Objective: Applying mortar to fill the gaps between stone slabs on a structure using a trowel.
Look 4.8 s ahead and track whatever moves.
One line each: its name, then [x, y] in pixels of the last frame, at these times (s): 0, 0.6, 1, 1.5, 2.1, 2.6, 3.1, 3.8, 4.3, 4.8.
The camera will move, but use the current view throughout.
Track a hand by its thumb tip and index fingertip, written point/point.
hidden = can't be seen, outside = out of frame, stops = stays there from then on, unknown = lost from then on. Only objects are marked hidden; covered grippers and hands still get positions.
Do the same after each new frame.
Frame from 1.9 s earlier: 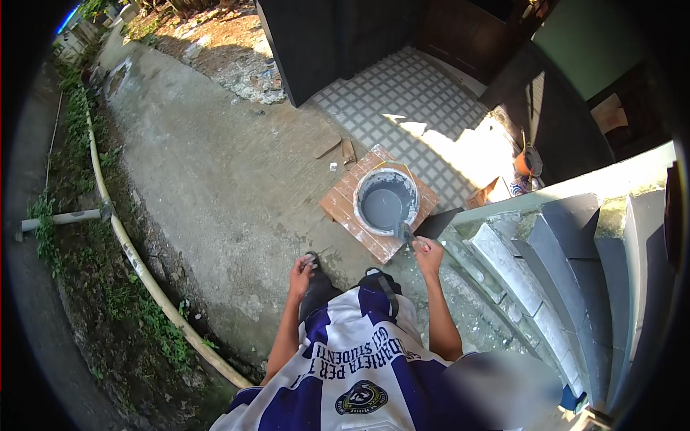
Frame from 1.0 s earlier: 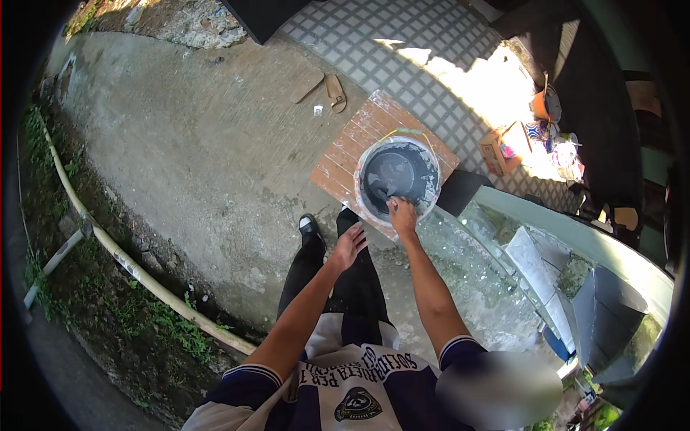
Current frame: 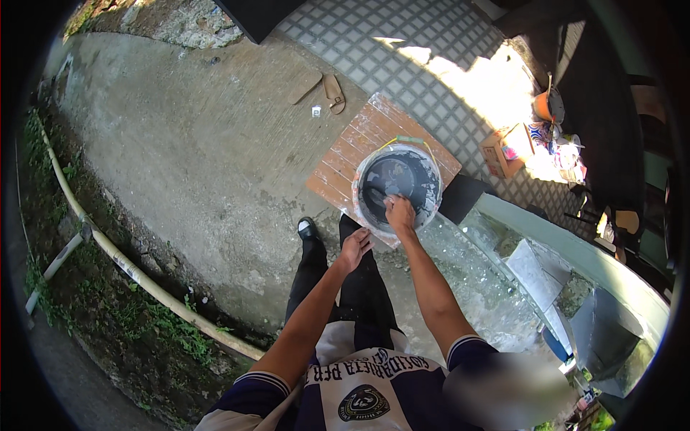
wide paintbrush with red-tipped handle: [383, 198] [381, 203] [391, 205] [392, 206] [401, 218] [422, 203] [398, 217] [454, 296] [468, 385] [488, 391]
left hand: [361, 230]/[367, 226] [341, 247]/[342, 240] [336, 252]/[340, 247] [327, 254]/[333, 247] [310, 252]/[319, 244] [275, 266]/[283, 257] [257, 272]/[267, 261] [286, 270]/[292, 264] [374, 299]/[373, 288] [441, 344]/[441, 327]
right hand: [386, 202]/[389, 198] [384, 215]/[387, 212] [394, 210]/[397, 204] [397, 205]/[400, 210] [402, 218]/[404, 221] [428, 217]/[428, 211] [401, 223]/[400, 221] [422, 325]/[432, 309] [448, 398]/[457, 388] [474, 397]/[479, 392]

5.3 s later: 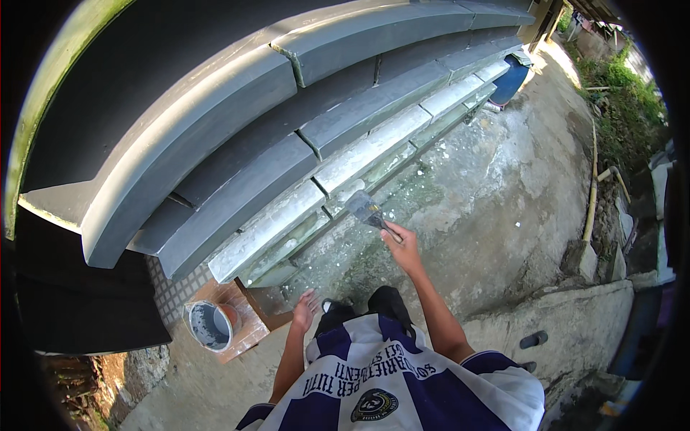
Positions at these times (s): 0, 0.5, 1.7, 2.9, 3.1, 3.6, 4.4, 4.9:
wide paintbrush with red-tipped handle: [371, 215] [344, 175] [397, 143] [438, 107] [406, 118] [436, 109] [453, 101] [419, 129]
left hand: [308, 295]/[312, 289] [338, 291]/[339, 284] [319, 279]/[322, 275] [331, 265]/[336, 261] [332, 265]/[335, 261] [322, 269]/[325, 265] [321, 259]/[323, 255] [342, 243]/[345, 240]
right hand: [383, 233]/[383, 221] [361, 186]/[357, 175] [407, 153]/[407, 147] [436, 125]/[438, 119] [412, 139]/[414, 130] [443, 122]/[444, 117] [457, 117]/[459, 113] [433, 141]/[432, 134]

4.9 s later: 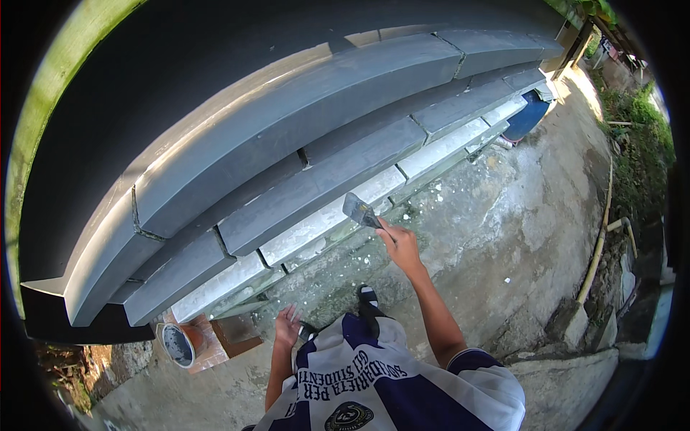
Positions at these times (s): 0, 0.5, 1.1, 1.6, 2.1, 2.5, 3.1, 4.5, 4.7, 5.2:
wide paintbrush with red-tipped handle: [365, 215] [432, 161] [431, 161] [405, 213] [318, 240] [254, 269] [320, 225] [386, 180] [331, 231] [396, 179]
left hand: [284, 310]/[291, 303] [278, 328]/[284, 322] [273, 324]/[278, 316] [266, 339]/[270, 330] [267, 345]/[273, 337] [253, 347]/[259, 339] [237, 338]/[243, 330] [272, 330]/[280, 323] [271, 328]/[280, 322] [273, 332]/[281, 328]
right hand: [380, 233]/[382, 222] [436, 178]/[441, 171] [430, 179]/[436, 170] [408, 234]/[405, 230] [323, 268]/[324, 249] [269, 294]/[262, 275] [320, 246]/[323, 233] [377, 203]/[386, 190] [347, 248]/[345, 233] [401, 197]/[407, 186]

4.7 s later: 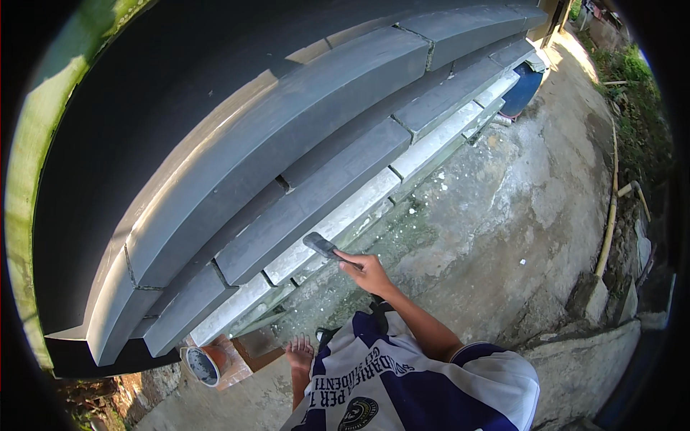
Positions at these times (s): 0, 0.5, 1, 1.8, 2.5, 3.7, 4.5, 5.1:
wide paintbrush with red-tipped handle: [325, 249] [386, 185] [389, 189] [416, 157] [351, 207] [305, 249] [237, 272] [268, 302]
left hand: [286, 343]/[294, 336] [289, 346]/[296, 341] [289, 345]/[296, 339] [297, 343]/[304, 341] [293, 339]/[300, 334] [266, 355]/[272, 347] [268, 358]/[276, 351] [278, 356]/[284, 351]
right hand: [343, 265]/[339, 249] [393, 204]/[398, 191] [392, 208]/[391, 197] [414, 178]/[418, 167] [350, 234]/[355, 218] [302, 275]/[310, 257] [245, 282]/[245, 267] [285, 314]/[285, 298]

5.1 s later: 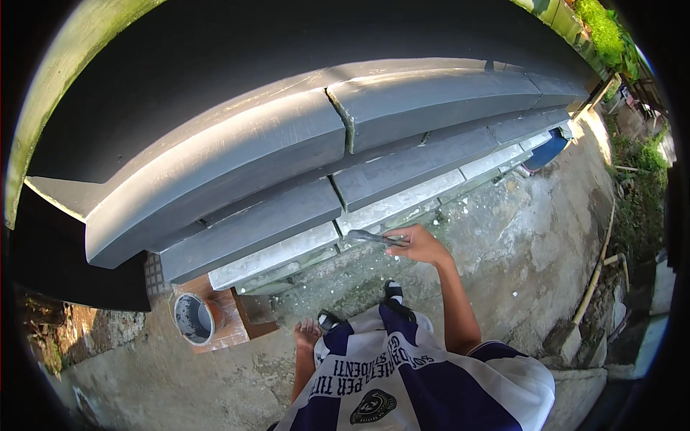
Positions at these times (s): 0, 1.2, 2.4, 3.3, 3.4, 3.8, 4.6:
wide paintbrush with red-tipped handle: [370, 237] [394, 214] [506, 170] [463, 164] [476, 145] [435, 184] [370, 172]
left hand: [298, 322]/[305, 318] [300, 330]/[304, 327] [312, 323]/[320, 320] [338, 314]/[341, 311] [337, 311]/[340, 309] [328, 317]/[332, 315] [302, 324]/[306, 321]
right hand: [390, 249]/[387, 236] [406, 228]/[404, 215] [501, 182]/[504, 177] [481, 171]/[476, 163] [482, 164]/[480, 155] [452, 191]/[450, 183] [385, 153]/[386, 164]

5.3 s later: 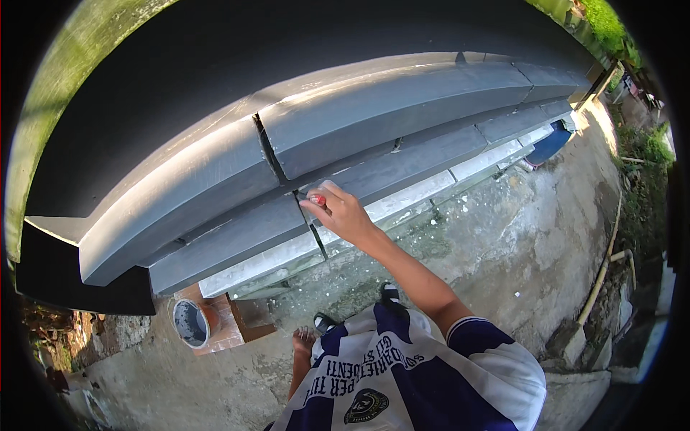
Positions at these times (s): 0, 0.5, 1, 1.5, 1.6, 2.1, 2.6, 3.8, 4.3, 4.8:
wide paintbrush with red-tipped handle: [314, 195] [477, 147] [441, 182] [483, 182] [469, 182] [474, 167] [391, 207] [340, 233] [333, 232] [387, 207]
left hand: [296, 327]/[301, 326] [300, 327]/[306, 326] [311, 326]/[314, 325] [322, 328]/[326, 328] [321, 329]/[325, 330] [318, 336]/[320, 334] [311, 333]/[312, 332] [282, 341]/[285, 338] [286, 339]/[288, 336] [286, 333]/[290, 332]
right hand: [311, 205]/[317, 201] [494, 132]/[494, 141] [444, 210]/[447, 204] [487, 203]/[484, 198] [470, 200]/[469, 195] [464, 187]/[476, 175] [371, 233]/[386, 217] [343, 264]/[341, 247] [341, 262]/[338, 246] [383, 232]/[389, 220]

